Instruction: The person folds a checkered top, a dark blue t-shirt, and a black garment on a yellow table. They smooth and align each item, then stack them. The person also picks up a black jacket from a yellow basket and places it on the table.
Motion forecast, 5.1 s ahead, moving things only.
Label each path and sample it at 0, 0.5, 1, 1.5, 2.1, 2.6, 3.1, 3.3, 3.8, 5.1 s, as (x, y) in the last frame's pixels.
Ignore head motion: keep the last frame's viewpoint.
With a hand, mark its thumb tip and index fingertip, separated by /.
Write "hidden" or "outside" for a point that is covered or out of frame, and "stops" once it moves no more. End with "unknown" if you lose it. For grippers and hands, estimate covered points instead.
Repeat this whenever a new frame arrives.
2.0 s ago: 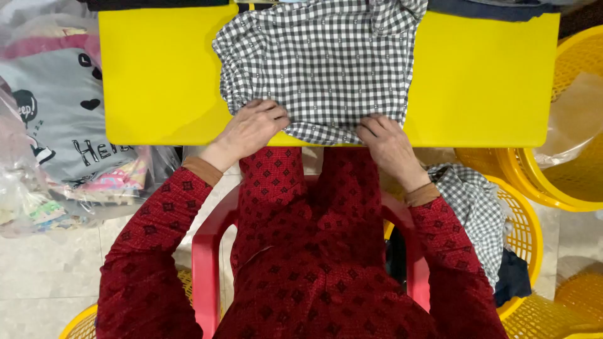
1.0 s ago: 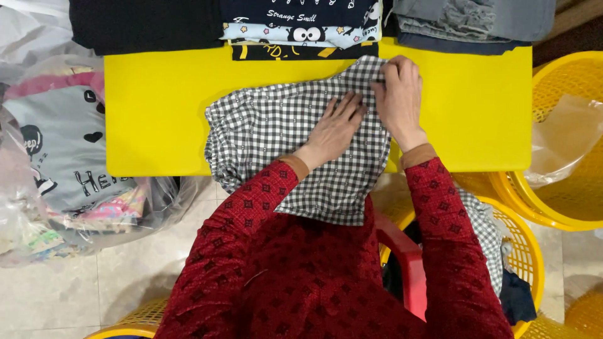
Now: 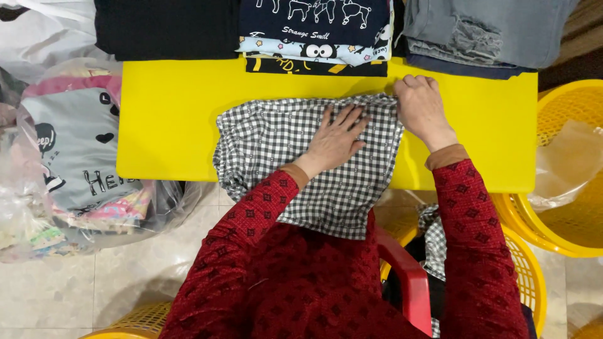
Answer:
black-and-white checkered garment with gathered waist: (309, 160) (302, 169) (294, 169) (285, 168) (280, 171) (270, 147) (312, 152) (320, 160) (321, 152) (333, 138)
left hand: (361, 143)/(367, 118) (316, 137)/(319, 118) (340, 157)/(340, 128) (221, 134)/(193, 123) (217, 137)/(201, 124) (201, 139)/(173, 103) (317, 124)/(304, 79) (348, 127)/(357, 95) (311, 109)/(316, 90) (303, 128)/(289, 108)
right hand: (402, 103)/(396, 95) (387, 150)/(383, 141) (330, 134)/(339, 106) (343, 141)/(349, 133) (349, 124)/(364, 118) (309, 125)/(320, 94) (363, 147)/(338, 129) (343, 164)/(362, 148) (363, 183)/(370, 173) (366, 141)/(390, 125)

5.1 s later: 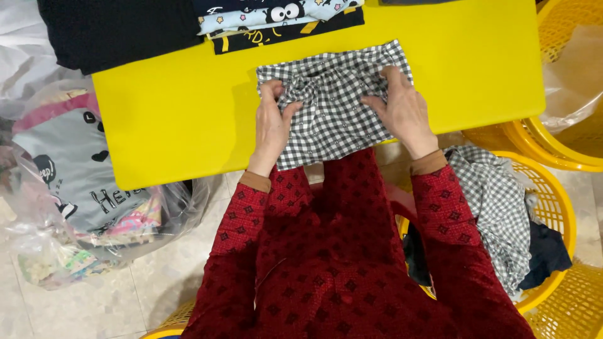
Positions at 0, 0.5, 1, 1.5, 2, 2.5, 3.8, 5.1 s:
black-and-white checkered garment with gathered waist: (332, 105) (339, 110) (343, 99) (336, 104) (335, 104) (336, 100) (334, 86) outside
left hand: (299, 104)/(279, 86) (295, 104)/(279, 101) (313, 140)/(317, 126) (329, 154)/(318, 112) (286, 116)/(276, 101) (284, 88)/(271, 77) (287, 105)/(289, 74) outside
right hand: (366, 100)/(387, 76) (387, 96)/(402, 84) (352, 121)/(344, 111) (340, 147)/(339, 112) (364, 114)/(373, 99) (383, 83)/(408, 58) (378, 75)/(404, 49) outside

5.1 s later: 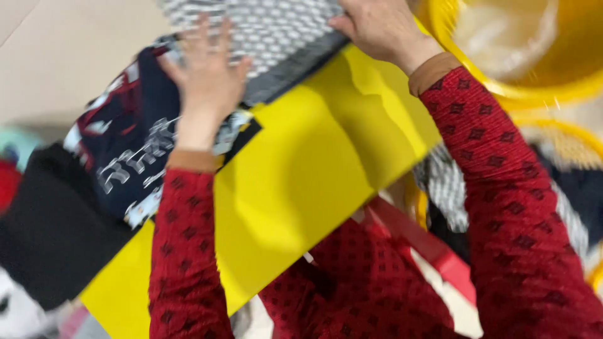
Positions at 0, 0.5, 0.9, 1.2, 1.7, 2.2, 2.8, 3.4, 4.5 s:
black-and-white checkered garment with gathered waist: (269, 28) (308, 53) stops
black-and-white checkered top with straps: (448, 186) (448, 186) (454, 192) (446, 192) (377, 204) (259, 176) (243, 186) (217, 197) (234, 181)
left hand: (249, 62)/(225, 20) (434, 202)/(439, 194) (424, 215)/(426, 194) (454, 202)/(453, 186) (297, 219)/(303, 198) (171, 185)/(155, 178) (294, 259)/(290, 254) (210, 272)/(182, 282) (209, 235)/(186, 231)
right hand: (335, 25)/(339, 5) (531, 194)/(527, 194) (488, 206)/(485, 198) (465, 211)/(473, 187) (464, 181)/(449, 155) (306, 88)/(307, 77) (346, 151)/(349, 147) (305, 189)/(305, 187) (325, 188)/(319, 171)

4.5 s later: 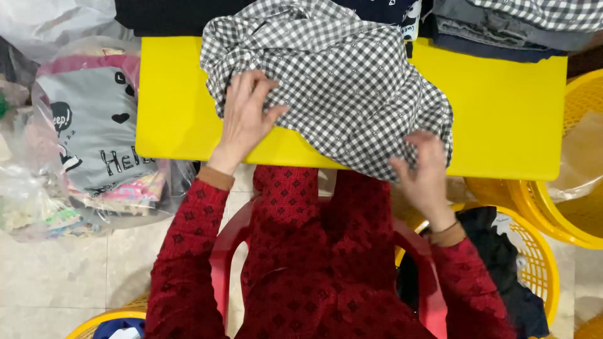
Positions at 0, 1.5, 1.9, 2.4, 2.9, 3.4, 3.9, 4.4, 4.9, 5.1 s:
black-and-white checkered top with straps: (334, 89) (340, 80) (336, 97) (352, 101) (382, 83) (372, 103) (371, 95) (355, 96) (336, 105) (337, 104)
left hand: (282, 110)/(273, 88) outside (305, 82)/(303, 78) (338, 53)/(334, 51) (297, 4)/outside (262, 52)/(256, 39) (338, 91)/(335, 90) (250, 68)/(241, 33) (228, 98)/(226, 84) (225, 98)/(222, 83)
right hand: (398, 159)/(413, 140) (461, 84)/(464, 79) (354, 164)/(364, 135) (432, 151)/(427, 145) (551, 56)/(564, 37) (420, 152)/(435, 153) (467, 128)/(465, 132) (504, 59)/(506, 53) (390, 122)/(394, 114) (386, 121)/(393, 120)

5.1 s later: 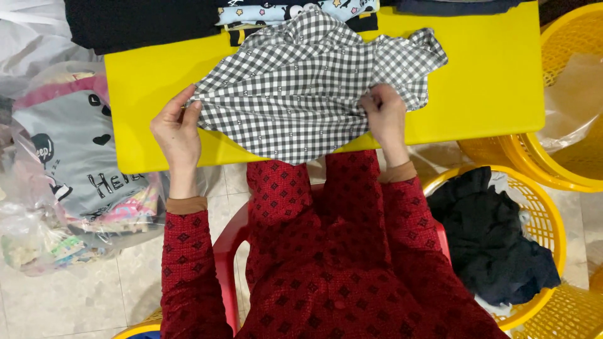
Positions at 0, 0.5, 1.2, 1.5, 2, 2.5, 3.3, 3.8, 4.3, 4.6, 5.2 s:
black-and-white checkered top with straps: (311, 89) (321, 83) (326, 53) (321, 115) (325, 122) (317, 126) (310, 129) (306, 124) (314, 108) stops
left hand: (198, 102)/(192, 87) (247, 118)/(239, 93) (238, 123)/(228, 122) (247, 182)/(260, 172) (292, 26)/(277, 19) (259, 137)/(243, 131) (249, 82)/(249, 75) (198, 87)/(188, 71) (179, 41)/(171, 39) unknown
right hand: (367, 99)/(374, 96) (486, 15)/(491, 19) (463, 58)/(470, 51) (423, 162)/(415, 160) (385, 45)/(392, 32) (409, 92)/(415, 85) (401, 91)/(403, 90) (414, 64)/(416, 65) outside/(439, 2) unknown

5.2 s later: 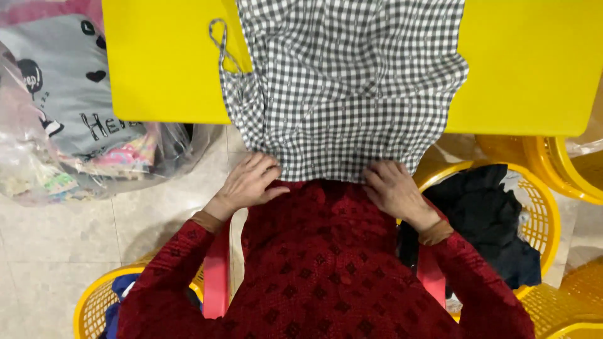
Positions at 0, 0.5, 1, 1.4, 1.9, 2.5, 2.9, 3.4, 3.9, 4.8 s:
black-and-white checkered top with straps: (344, 85) (343, 91) (345, 113) (333, 144) (321, 125) (322, 130) (320, 133) (319, 129) (318, 129) (313, 124)
left hand: (283, 184)/(277, 170) (280, 168)/(284, 157) (237, 184)/(250, 173) (243, 227)/(236, 217) (239, 121)/(227, 112) (241, 139)/(233, 129) (240, 138)/(226, 128) (233, 134)/(228, 114) (229, 125)/(227, 107) (232, 127)/(227, 111)
right hand: (373, 189)/(370, 176) (417, 168)/(421, 164) (409, 235)/(404, 215) (447, 287)/(436, 271) (411, 63)/(411, 51) (389, 51)/(384, 47) (376, 54)/(370, 47) (249, 127)/(247, 121) (258, 128)/(254, 127) (253, 125)/(266, 110)

